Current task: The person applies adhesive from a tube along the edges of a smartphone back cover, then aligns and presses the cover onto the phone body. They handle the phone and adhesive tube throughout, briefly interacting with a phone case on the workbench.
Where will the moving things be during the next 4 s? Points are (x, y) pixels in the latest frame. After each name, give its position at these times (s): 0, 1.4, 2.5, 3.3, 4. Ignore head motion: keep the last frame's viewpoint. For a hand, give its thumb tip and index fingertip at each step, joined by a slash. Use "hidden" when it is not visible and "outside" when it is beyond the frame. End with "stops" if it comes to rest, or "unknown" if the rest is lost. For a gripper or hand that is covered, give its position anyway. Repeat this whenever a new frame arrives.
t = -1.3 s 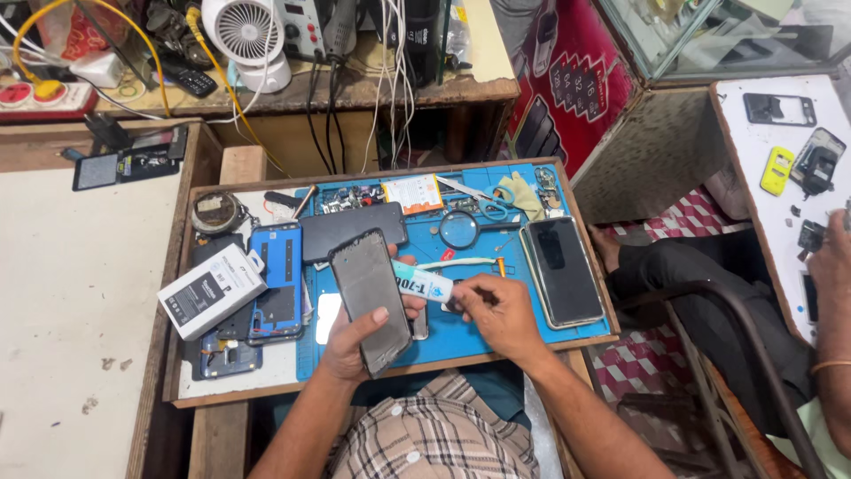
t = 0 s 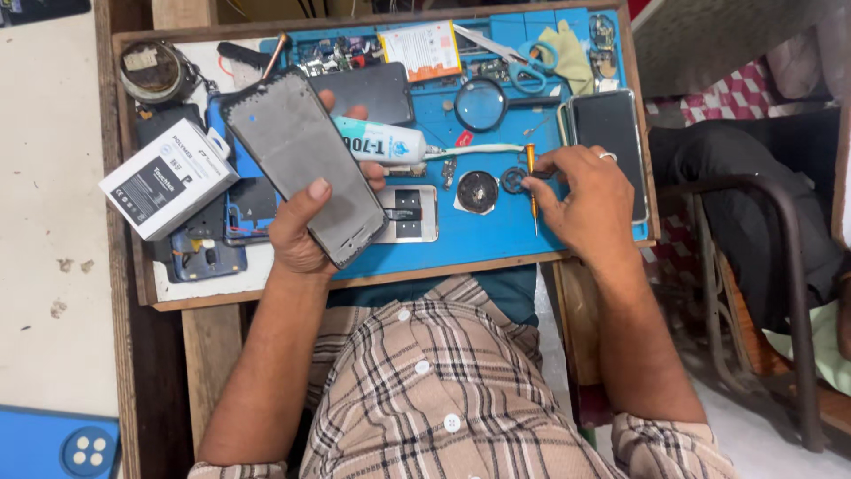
grey smartphone frame with black edges: (306, 166) (366, 193) (391, 224) (364, 224) (356, 221)
white and blue T-7000 glue tube: (376, 141) (564, 186) (444, 181) (419, 186) (410, 183)
left hand: (326, 188)/(325, 98) (281, 157)/(388, 125) (345, 213)/(435, 164) (316, 219)/(401, 145) (303, 212)/(389, 144)
right hand: (527, 182)/(544, 169) (551, 179)/(549, 152) (462, 210)/(444, 154) (556, 100)/(600, 16) outside

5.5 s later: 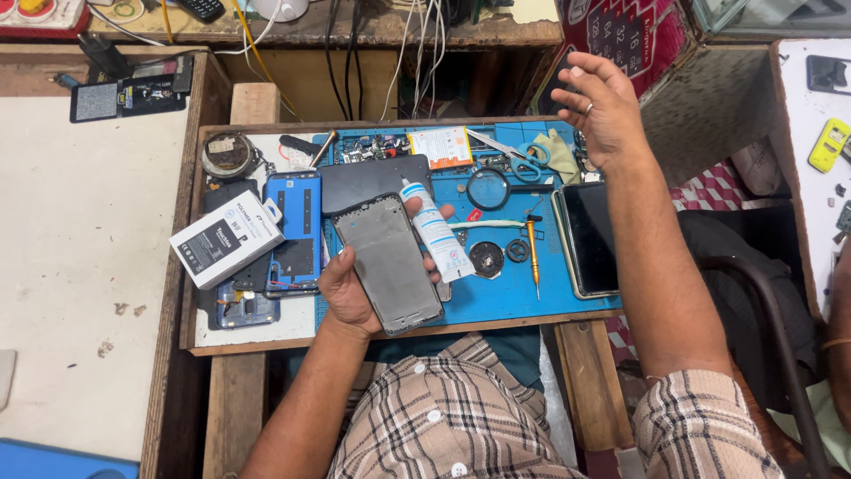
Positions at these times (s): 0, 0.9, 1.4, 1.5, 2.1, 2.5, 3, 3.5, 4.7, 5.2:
grey smartphone frame with black edges: (388, 263) (425, 283) (424, 270) (425, 266) (428, 266) (427, 268) (427, 268) (426, 268) (433, 270) (434, 272)
white and blue T-7000 glue tube: (436, 232) (479, 255) (545, 230) (552, 236) (451, 272) stops
left hand: (343, 252)/(416, 201) (394, 264)/(464, 230) (352, 233)/(454, 212) (355, 226)/(450, 203) (359, 228)/(448, 213) (363, 232)/(447, 219) (363, 233)/(445, 218) (362, 234)/(445, 219) (371, 234)/(453, 222) (374, 235)/(454, 222)
right hand: (576, 70)/(573, 57) (469, 258)/(478, 220) (551, 236)/(542, 199) (577, 241)/(545, 200) (457, 286)/(454, 240) (454, 286)/(449, 241) (454, 281)/(447, 243) (450, 281)/(445, 243) (434, 270)/(440, 262) (435, 266)/(436, 253)

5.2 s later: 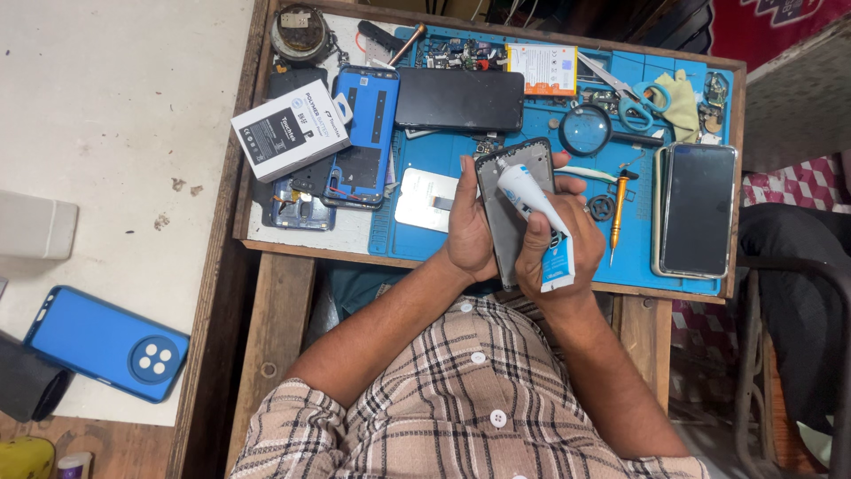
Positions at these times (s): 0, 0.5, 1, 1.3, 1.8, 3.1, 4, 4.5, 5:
grey smartphone frame with black edges: (519, 213) (519, 214) (520, 215) (520, 215) (519, 212) (451, 139) (471, 149) (490, 144) (502, 141)
white and blue T-7000 glue tube: (539, 221) (528, 223) (530, 224) (535, 222) (544, 223) (569, 120) (533, 124) (550, 132) (561, 138)
left hand: (459, 156)/(559, 161) (458, 156)/(560, 163) (461, 157)/(558, 165) (465, 153)/(561, 167) (466, 147)/(561, 165) (377, 63)/(493, 85) (407, 79)/(515, 85) (429, 80)/(531, 86) (435, 84)/(531, 80)
right hand: (531, 209)/(531, 193) (525, 210)/(527, 193) (522, 207)/(522, 195) (532, 204)/(521, 200) (535, 206)/(525, 211) (574, 121)/(561, 141) outside unknown

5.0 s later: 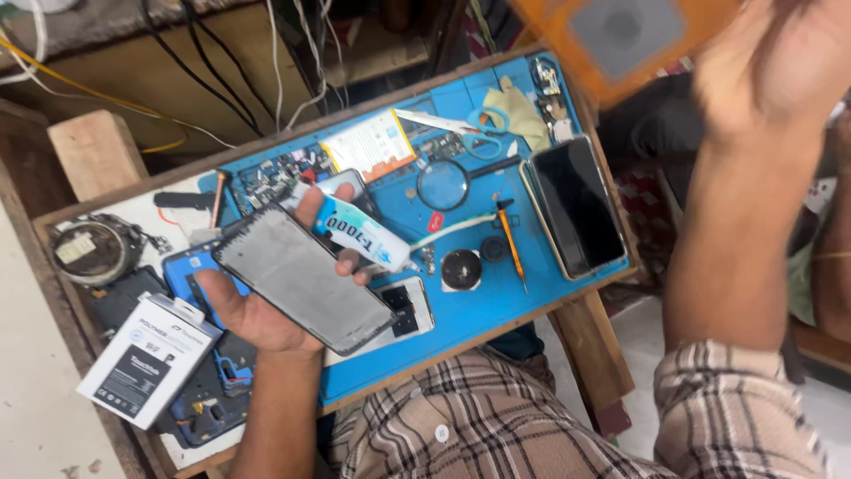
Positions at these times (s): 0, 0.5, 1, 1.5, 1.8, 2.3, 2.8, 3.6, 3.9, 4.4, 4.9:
smartphone in brown leather flip case: (672, 33) (557, 161) (535, 168) stops
left hand: (194, 276)/(292, 206) (199, 266)/(318, 194) (196, 271)/(305, 204) (197, 272)/(284, 210) (199, 270)/(282, 210) (200, 272)/(286, 211) (197, 273)/(288, 206) (195, 275)/(288, 206) (200, 275)/(295, 206) (194, 280)/(292, 210) (196, 282)/(283, 214)
right hand: outside (635, 198)/(646, 177) (596, 224)/(606, 205) (607, 211)/(596, 196) (623, 224)/(601, 211) (610, 188)/(590, 174) (605, 109)/(579, 90) (538, 207)/(606, 154) (541, 202)/(605, 150) (538, 201)/(620, 131) (599, 152)/(617, 117)

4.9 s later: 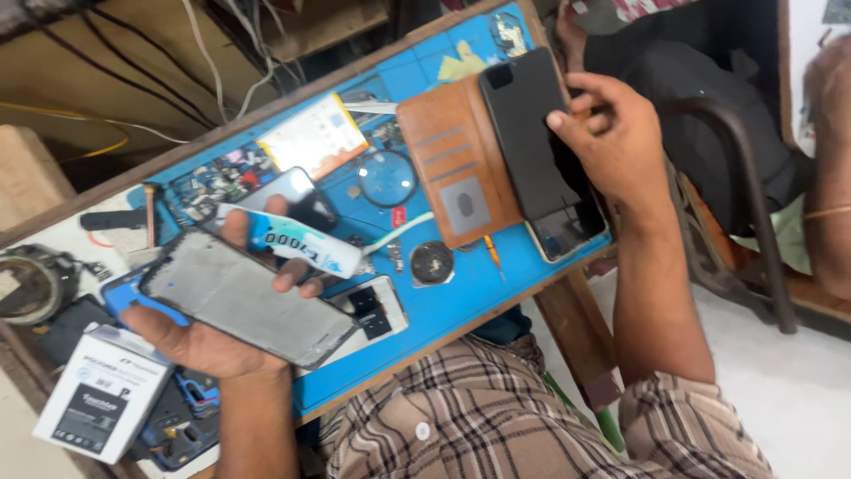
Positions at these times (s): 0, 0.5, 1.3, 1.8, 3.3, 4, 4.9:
grey smartphone frame with black edges: (247, 298) (255, 293) (247, 290) (239, 299) (229, 304) (233, 305) (240, 302)
white and blue T-7000 glue tube: (303, 245) (296, 241) (290, 236) (290, 245) (282, 250) (289, 252) (302, 256)
smartphone in brown leather flip case: (495, 146) (507, 144) (497, 149) (493, 154) (467, 164) (471, 163) (461, 166)
left hand: (123, 314)/(210, 232) (124, 314)/(233, 226) (113, 316)/(220, 222) (109, 320)/(198, 235) (107, 321)/(221, 233) (113, 322)/(190, 249) (114, 313)/(252, 227)
right hand: (558, 124)/(574, 83) (566, 93)/(575, 101) (566, 90)/(566, 101) (554, 95)/(558, 75) (464, 247)/(470, 182) (461, 267)/(451, 221) (428, 229)/(423, 199)

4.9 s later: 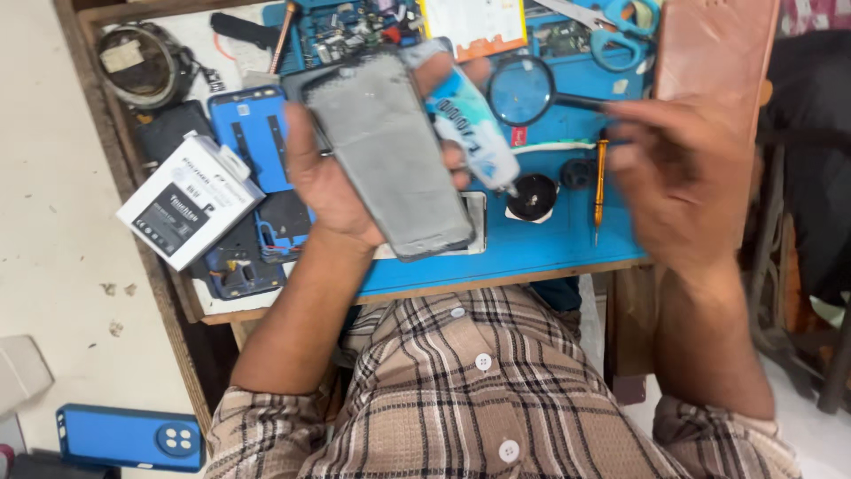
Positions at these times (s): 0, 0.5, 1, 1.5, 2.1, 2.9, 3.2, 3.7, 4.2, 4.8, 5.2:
grey smartphone frame with black edges: (388, 153) (408, 162) (391, 152) (393, 150) (401, 167) (391, 166) (402, 163) (404, 161) (403, 163) (362, 154) (366, 162)
white and blue T-7000 glue tube: (471, 128) (485, 139) (467, 132) (467, 129) (492, 132) (431, 175) (406, 164) (396, 158) (390, 167) (451, 240) (431, 231)
smartphone in brown leather flip case: (711, 80) (712, 80) (728, 86) (709, 154) (677, 177) stops
left hand: (270, 112)/(430, 75) (302, 118)/(472, 81) (285, 117)/(401, 69) (283, 114)/(405, 67) (293, 103)/(448, 80) (287, 106)/(415, 89) (312, 111)/(406, 103) (317, 106)/(406, 106) (316, 108)/(405, 114) (248, 93)/(384, 75) (258, 111)/(409, 74)
right hand: (607, 150)/(618, 114) (578, 153)/(632, 102) (683, 165)/(770, 95) (656, 219)/(741, 175) (496, 165)/(488, 152) (394, 176)/(382, 102) (360, 164)/(351, 102) (346, 160)/(344, 104) (348, 163)/(340, 116) (400, 221)/(393, 184) (393, 221)/(387, 180)

